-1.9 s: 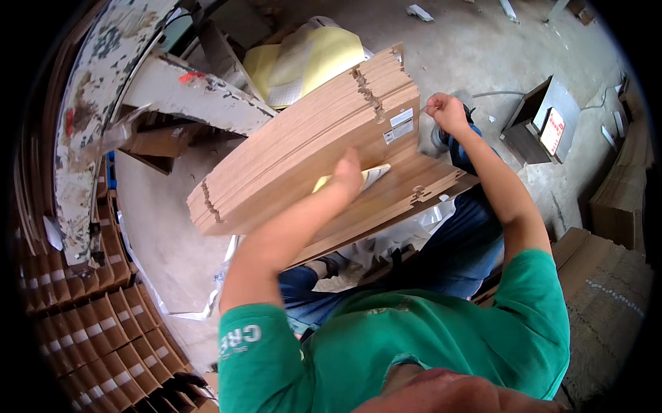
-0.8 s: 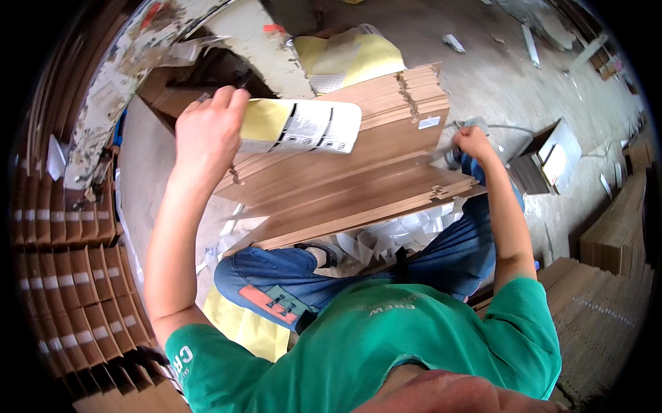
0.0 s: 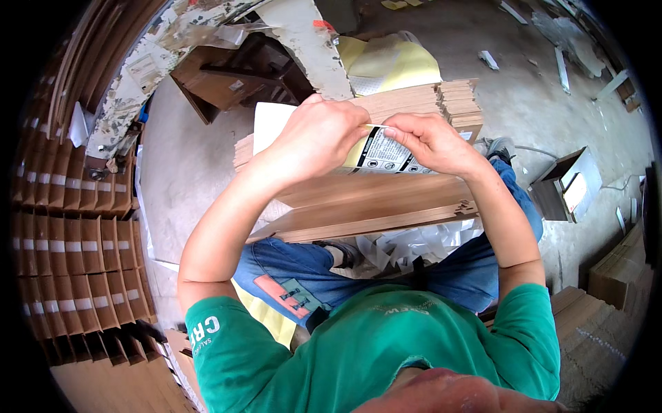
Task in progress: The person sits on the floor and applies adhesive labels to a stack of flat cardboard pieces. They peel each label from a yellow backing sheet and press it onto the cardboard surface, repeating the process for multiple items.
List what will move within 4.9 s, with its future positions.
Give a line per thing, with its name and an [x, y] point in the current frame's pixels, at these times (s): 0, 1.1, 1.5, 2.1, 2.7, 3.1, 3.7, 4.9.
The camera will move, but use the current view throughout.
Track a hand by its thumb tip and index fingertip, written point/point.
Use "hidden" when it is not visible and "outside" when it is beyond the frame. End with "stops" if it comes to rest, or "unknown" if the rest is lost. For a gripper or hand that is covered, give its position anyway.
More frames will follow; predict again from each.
yellow backing sheet of labels: [354, 152] [326, 168] [381, 135] [380, 136] [331, 156] [295, 158] [304, 187] [300, 154]
white warning label: [387, 151] [455, 133] [455, 155] [449, 150] [455, 150] [458, 159] [445, 156] hidden
flat brown cardboard piece: [357, 179] [357, 179] [357, 179] [357, 179] [417, 156] [400, 173] [395, 169] [426, 204]
left hand: [363, 132]/[362, 122] [353, 128]/[343, 122] [421, 165]/[418, 162] [415, 164]/[419, 160] [332, 120]/[335, 115] [291, 96]/[283, 92] [310, 135]/[305, 131] [308, 119]/[301, 113]
right hand: [388, 135]/[385, 132] [476, 137]/[476, 133] [463, 154]/[465, 150] [461, 147]/[468, 146] [474, 124]/[477, 125] [481, 136]/[480, 138] [457, 167]/[453, 156] [484, 151]/[485, 150]

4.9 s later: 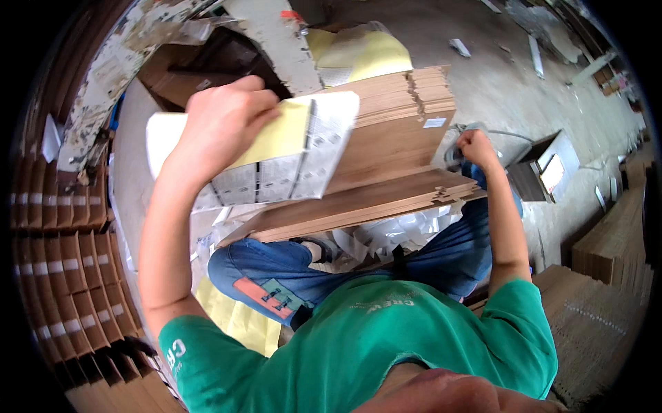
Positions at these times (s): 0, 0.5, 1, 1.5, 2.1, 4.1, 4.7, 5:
yellow backing sheet of labels: [269, 150] [310, 159] [309, 179] [303, 159] [339, 125] [346, 82] [367, 137] [356, 163]
white warning label: hidden [372, 148] [372, 152] [362, 159] [424, 141] hidden hidden hidden
white warning label: hidden hidden hidden hidden hidden hidden [314, 150] [312, 174]
left hand: [276, 112]/[269, 106] [329, 113]/[322, 110] [353, 123]/[351, 124] [323, 110]/[315, 109] [398, 170]/[404, 161] [327, 49]/[308, 30] [295, 146]/[278, 120] [308, 170]/[301, 137]
right hand: [458, 136]/[459, 136] [374, 128]/[370, 118] [380, 136]/[371, 121] [386, 166]/[382, 154] [431, 142]/[434, 136] [411, 90]/[408, 81] [433, 137]/[427, 131] [421, 142]/[424, 132]

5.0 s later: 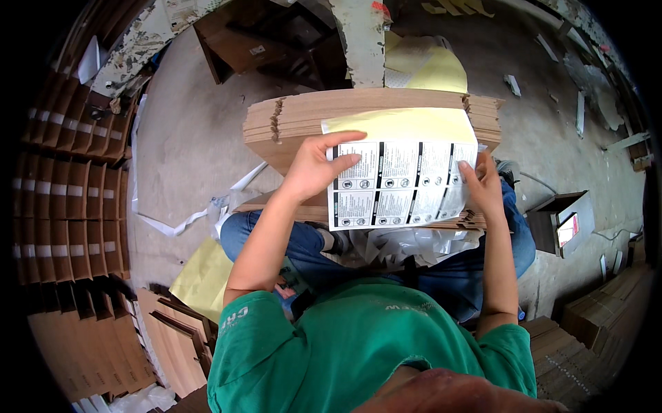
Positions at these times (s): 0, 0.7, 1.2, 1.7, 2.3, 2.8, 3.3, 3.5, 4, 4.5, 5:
yellow backing sheet of labels: [401, 167] [348, 185] [374, 169] [328, 134] [374, 158] [351, 163] [345, 94] [346, 96] [362, 126] [381, 163] [366, 162]
white warning label: [357, 165] [358, 163] [382, 162] [463, 171] [461, 159] [463, 158] [464, 166] hidden hidden hidden hidden
white warning label: hidden hidden hidden hidden hidden hidden [329, 75] [346, 74] [389, 113] [414, 144] [401, 146]
flat brown cardboard piece: [290, 160] [290, 160] [290, 160] [290, 160] [290, 160] [425, 150] [424, 168] [378, 209] stops
left hand: [357, 160]/[359, 126] [358, 165]/[364, 148] [364, 146]/[370, 142] [384, 134]/[389, 132] [424, 163]/[448, 158] [379, 120]/[391, 115] [260, 33]/[274, 10] [283, 33]/[296, 12] [343, 62]/[358, 45] [396, 112]/[387, 106] [386, 105]/[372, 105]
right hand: [464, 165]/[469, 156] [378, 168]/[378, 157] [391, 171]/[392, 164] [473, 174]/[476, 171] [470, 159]/[474, 159] [491, 143]/[492, 145] [495, 148]/[493, 143] [496, 172]/[496, 158] [396, 106]/[403, 85] [417, 123]/[413, 109] [413, 145]/[412, 133]

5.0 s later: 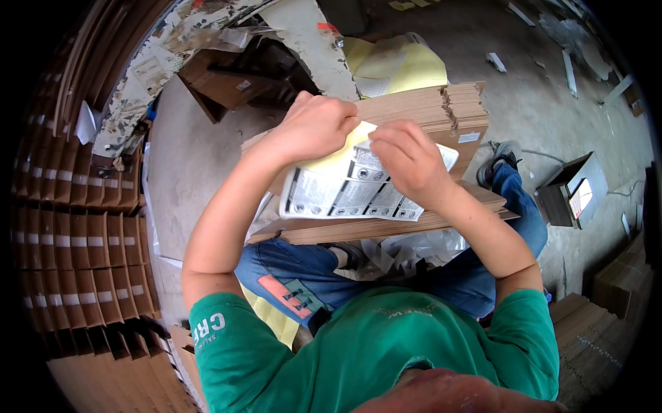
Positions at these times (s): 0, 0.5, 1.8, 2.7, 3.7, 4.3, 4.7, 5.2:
yellow backing sheet of labels: [346, 181] [294, 127] [345, 153] [352, 160] [374, 166] [362, 151] [366, 160] [366, 166]
white warning label: [370, 160] [466, 151] [461, 151] hidden hidden hidden hidden hidden
white warning label: hidden hidden [356, 144] [399, 149] [413, 178] [456, 163] [453, 150] [459, 149]
flat brown cardboard piece: [460, 160] [460, 160] [404, 162] [370, 212] stops
left hand: [352, 122]/[340, 124] [345, 164]/[343, 158] [276, 130]/[279, 129] [332, 111]/[328, 103] [387, 139]/[375, 134] [415, 179]/[417, 174] [420, 170]/[432, 162] [344, 161]/[349, 158]
right hand: [385, 155]/[379, 144] [477, 147]/[479, 144] [482, 128]/[484, 124] [407, 137]/[406, 124] [421, 189]/[416, 176] [468, 158]/[469, 155] [466, 147]/[469, 145] [479, 124]/[482, 122]

